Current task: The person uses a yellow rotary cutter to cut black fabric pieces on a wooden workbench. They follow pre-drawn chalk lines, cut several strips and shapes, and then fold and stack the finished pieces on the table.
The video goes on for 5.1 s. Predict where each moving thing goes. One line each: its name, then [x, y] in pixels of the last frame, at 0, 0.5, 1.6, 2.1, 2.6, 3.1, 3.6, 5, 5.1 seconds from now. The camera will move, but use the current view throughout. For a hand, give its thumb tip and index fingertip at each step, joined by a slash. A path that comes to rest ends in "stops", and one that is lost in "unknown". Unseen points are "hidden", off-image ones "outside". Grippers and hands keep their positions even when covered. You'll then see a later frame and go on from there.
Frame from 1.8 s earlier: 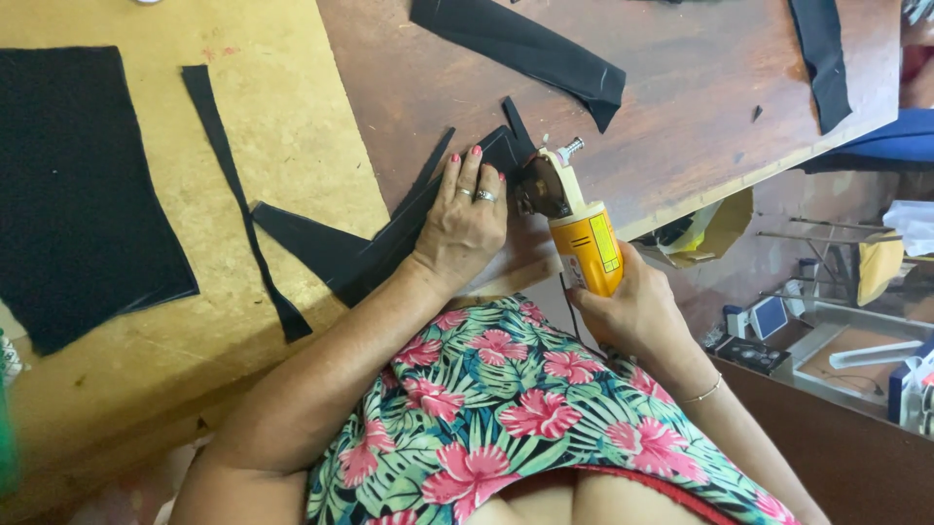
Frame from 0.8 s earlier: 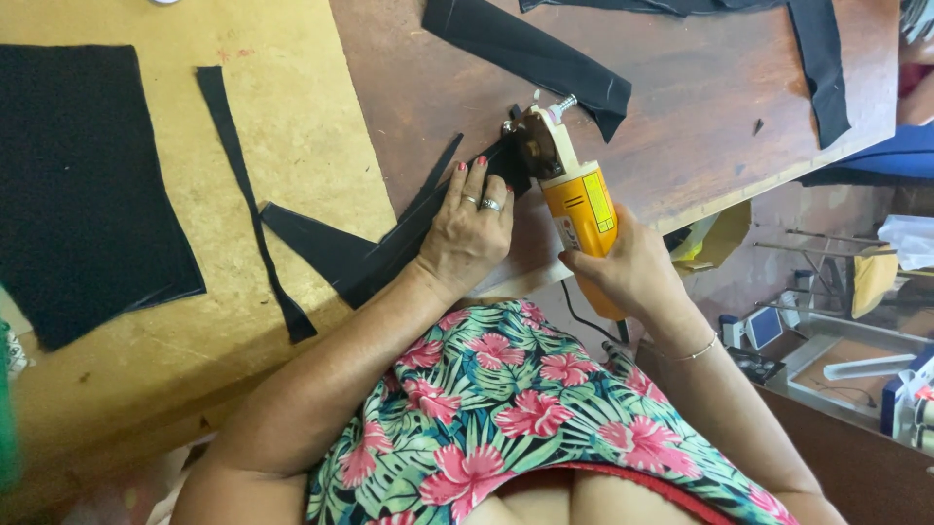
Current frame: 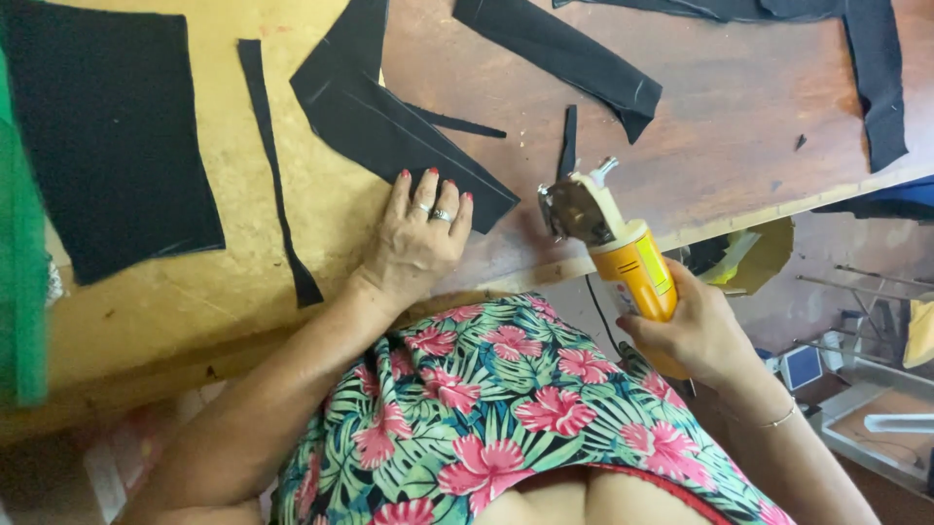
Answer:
yellow rotary cutter: [623, 255] [609, 266] [592, 243] [577, 220] [557, 185] [537, 158] [519, 131] [594, 177] [597, 189]
curved black fabric piece: [391, 134] [431, 119] [443, 115] [450, 114] [449, 114] [456, 129] [454, 135] [443, 147] [445, 140]
left hand: [458, 211]/[467, 198] [478, 203]/[486, 202] [484, 203]/[488, 205] [486, 212]/[494, 215] [493, 219]/[497, 218] [496, 229]/[499, 228] [494, 232]/[498, 231] [461, 173]/[455, 163] [463, 170]/[456, 168]
right hand: [616, 322]/[639, 276] [616, 332]/[631, 272] [595, 308]/[612, 248] [574, 290]/[594, 229] [557, 253]/[581, 198] [539, 231]/[564, 174] [520, 207]/[544, 151] [587, 252]/[614, 209] [592, 259]/[617, 214]

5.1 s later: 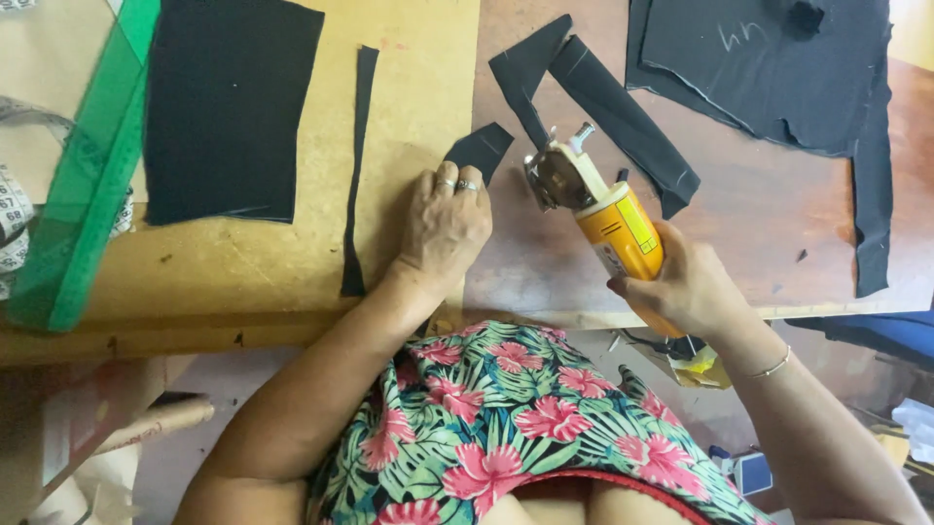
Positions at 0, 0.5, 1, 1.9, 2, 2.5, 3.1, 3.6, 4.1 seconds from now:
yellow rotary cutter: [610, 219] [598, 214] [574, 199] [553, 140] [573, 145] [684, 265] [630, 285] [599, 278] [598, 266]
curved black fabric piece: [464, 160] [473, 159] [461, 163] [460, 160] [456, 158] [420, 230] [403, 213] [422, 204] [425, 202]
left hand: [480, 191]/[474, 189] [481, 176]/[475, 182] [466, 184]/[468, 187] [472, 186]/[468, 186] [476, 184]/[465, 189] [430, 175]/[399, 130] [466, 222]/[464, 224] [495, 226]/[492, 225] [505, 233]/[500, 234]
right hand: [603, 287]/[627, 244] [595, 283]/[620, 218] [578, 268]/[594, 203] [543, 214]/[555, 175] [567, 223]/[567, 185] [677, 318]/[662, 287] [612, 349]/[613, 310] [599, 342]/[614, 291] [597, 336]/[612, 287]

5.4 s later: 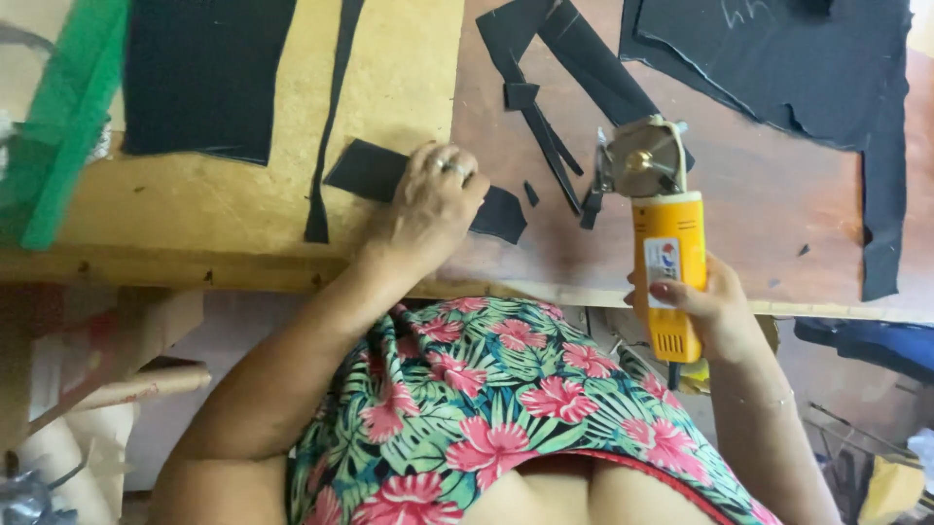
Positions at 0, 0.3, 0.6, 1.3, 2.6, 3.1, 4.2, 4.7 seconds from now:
yellow rotary cutter: [665, 226] [688, 276] [686, 285] [713, 287] [721, 290] [685, 302] [648, 314] [721, 251]
curved black fabric piece: [416, 187] [428, 234] [358, 184] [73, 95] stops
wide black fabric strip with flared end: [606, 76] [606, 76] [606, 76] [606, 76] [621, 147] [579, 209] [543, 193] [579, 169]
left hand: [482, 192]/[478, 190] [485, 228]/[479, 213] [373, 151]/[368, 152] [339, 165]/[332, 155] [571, 211]/[576, 140] [563, 258]/[594, 211] [588, 225]/[588, 208] [551, 177]/[561, 159]
right hand: [638, 287]/[649, 268] [674, 318]/[682, 305] [673, 329]/[671, 313] [687, 330]/[693, 308] [697, 328]/[696, 307] [676, 357]/[683, 320] [619, 365]/[659, 338] [691, 279]/[696, 276]

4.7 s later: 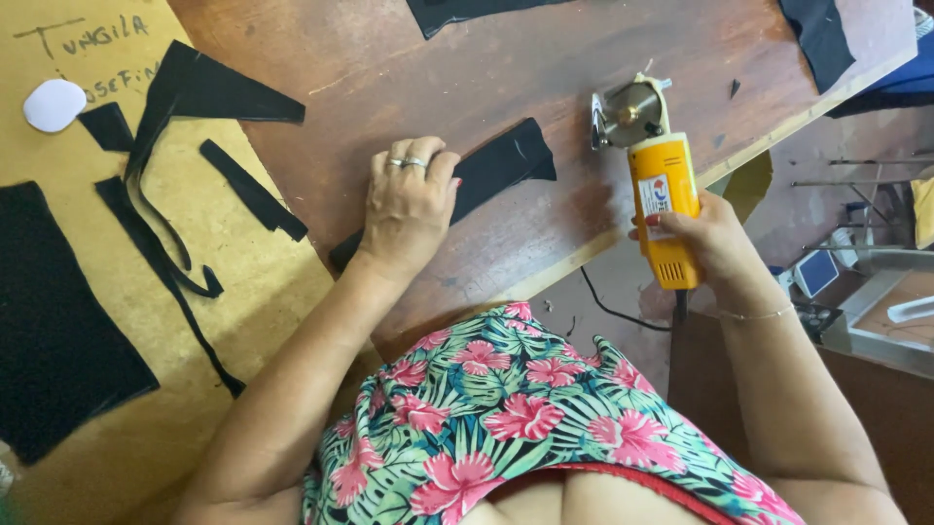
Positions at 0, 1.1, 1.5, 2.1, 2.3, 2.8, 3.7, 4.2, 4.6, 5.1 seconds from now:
yellow rotary cutter: [658, 172] [624, 99] [627, 113] stops
wide black fabric strip with flared end: [460, 187] [447, 201] [432, 210] [428, 206] [432, 208] [430, 204] [442, 232] [456, 228] [452, 233] [463, 232]
left hand: [456, 180]/[454, 161] [378, 257]/[348, 218] [359, 243]/[346, 242] [339, 231]/[330, 232] [352, 235]/[374, 219] [360, 244]/[362, 251] [389, 251]/[373, 237] [434, 293]/[433, 271] [430, 278]/[427, 270] [419, 269]/[422, 234]
right hand: [638, 217]/[647, 203] [618, 150]/[668, 84] [520, 171]/[506, 121] [518, 152]/[504, 127] [522, 153]/[508, 126] [515, 171]/[498, 161] [502, 227]/[492, 202] [548, 199]/[560, 173] [547, 208]/[546, 170] [545, 217]/[551, 222]

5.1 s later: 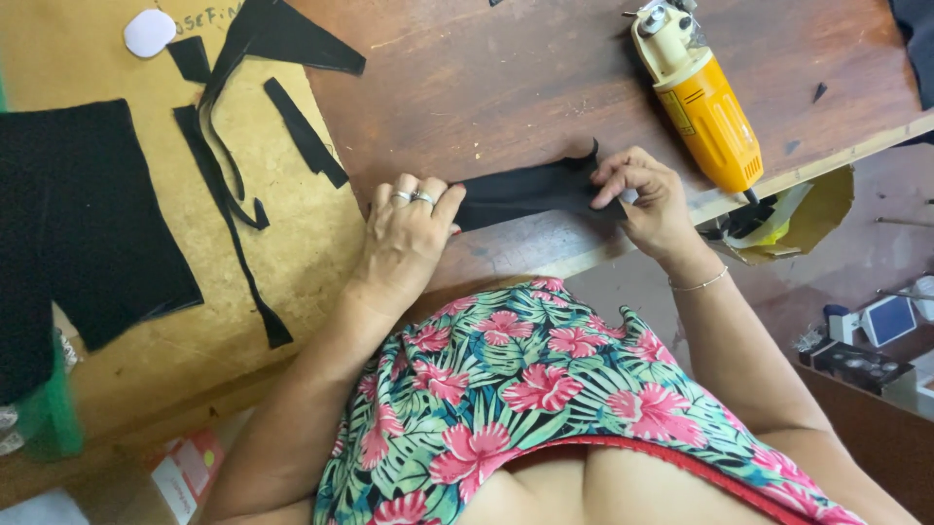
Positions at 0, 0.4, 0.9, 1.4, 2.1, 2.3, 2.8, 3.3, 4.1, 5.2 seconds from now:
wide black fabric strip with flared end: [499, 197] [497, 196] [488, 195] [486, 195] [484, 190] [484, 190] [483, 194] [482, 201] [478, 190] [471, 195]
left hand: [451, 232]/[459, 196] [438, 230]/[409, 218] [414, 216]/[384, 215] [411, 219]/[382, 215] [468, 234]/[485, 224] [469, 235]/[487, 226] [465, 236]/[477, 232] [398, 259]/[404, 255] [374, 259]/[381, 251] [375, 225]/[384, 221]
right hand: [586, 196]/[591, 201] [584, 185]/[600, 151] [584, 183]/[604, 146] [583, 178]/[603, 142] [518, 223]/[504, 214] [501, 230]/[489, 222] [498, 232]/[496, 231] [559, 215]/[560, 213] [428, 251]/[431, 244] [566, 195]/[556, 182]

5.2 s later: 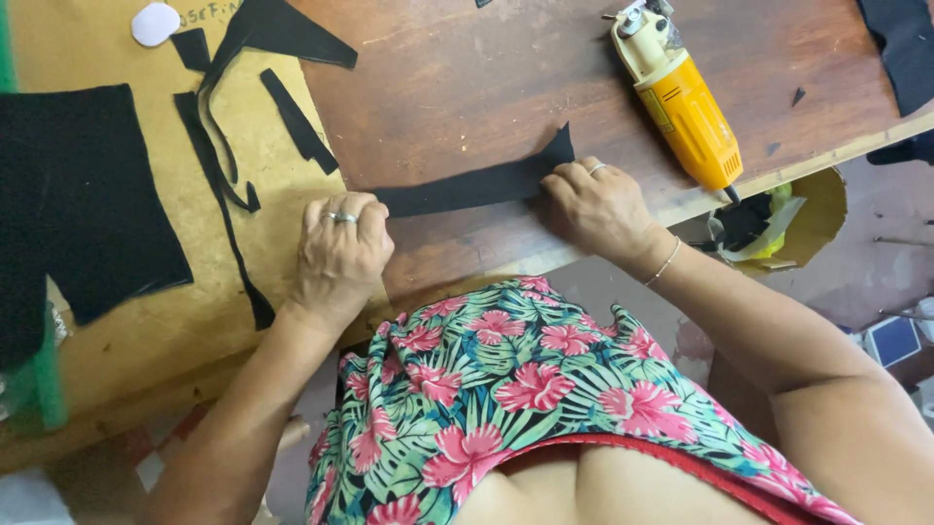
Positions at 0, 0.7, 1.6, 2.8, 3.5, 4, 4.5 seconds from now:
yellow rotary cutter: [673, 95] [673, 95] [677, 93] [660, 236] [656, 235] [657, 220] [655, 208]
wide black fabric strip with flared end: [464, 190] [500, 162] [503, 165] stops
left hand: [370, 216]/[379, 211] [417, 177]/[420, 166] [528, 251]/[554, 169] [536, 247]/[555, 158] [537, 250]/[563, 170] stops
right hand: [557, 193]/[547, 180] [574, 134]/[578, 96] [657, 141]/[694, 87] [635, 275]/[645, 267] [639, 272]/[659, 267] [643, 260]/[664, 254] [638, 245]/[661, 240]

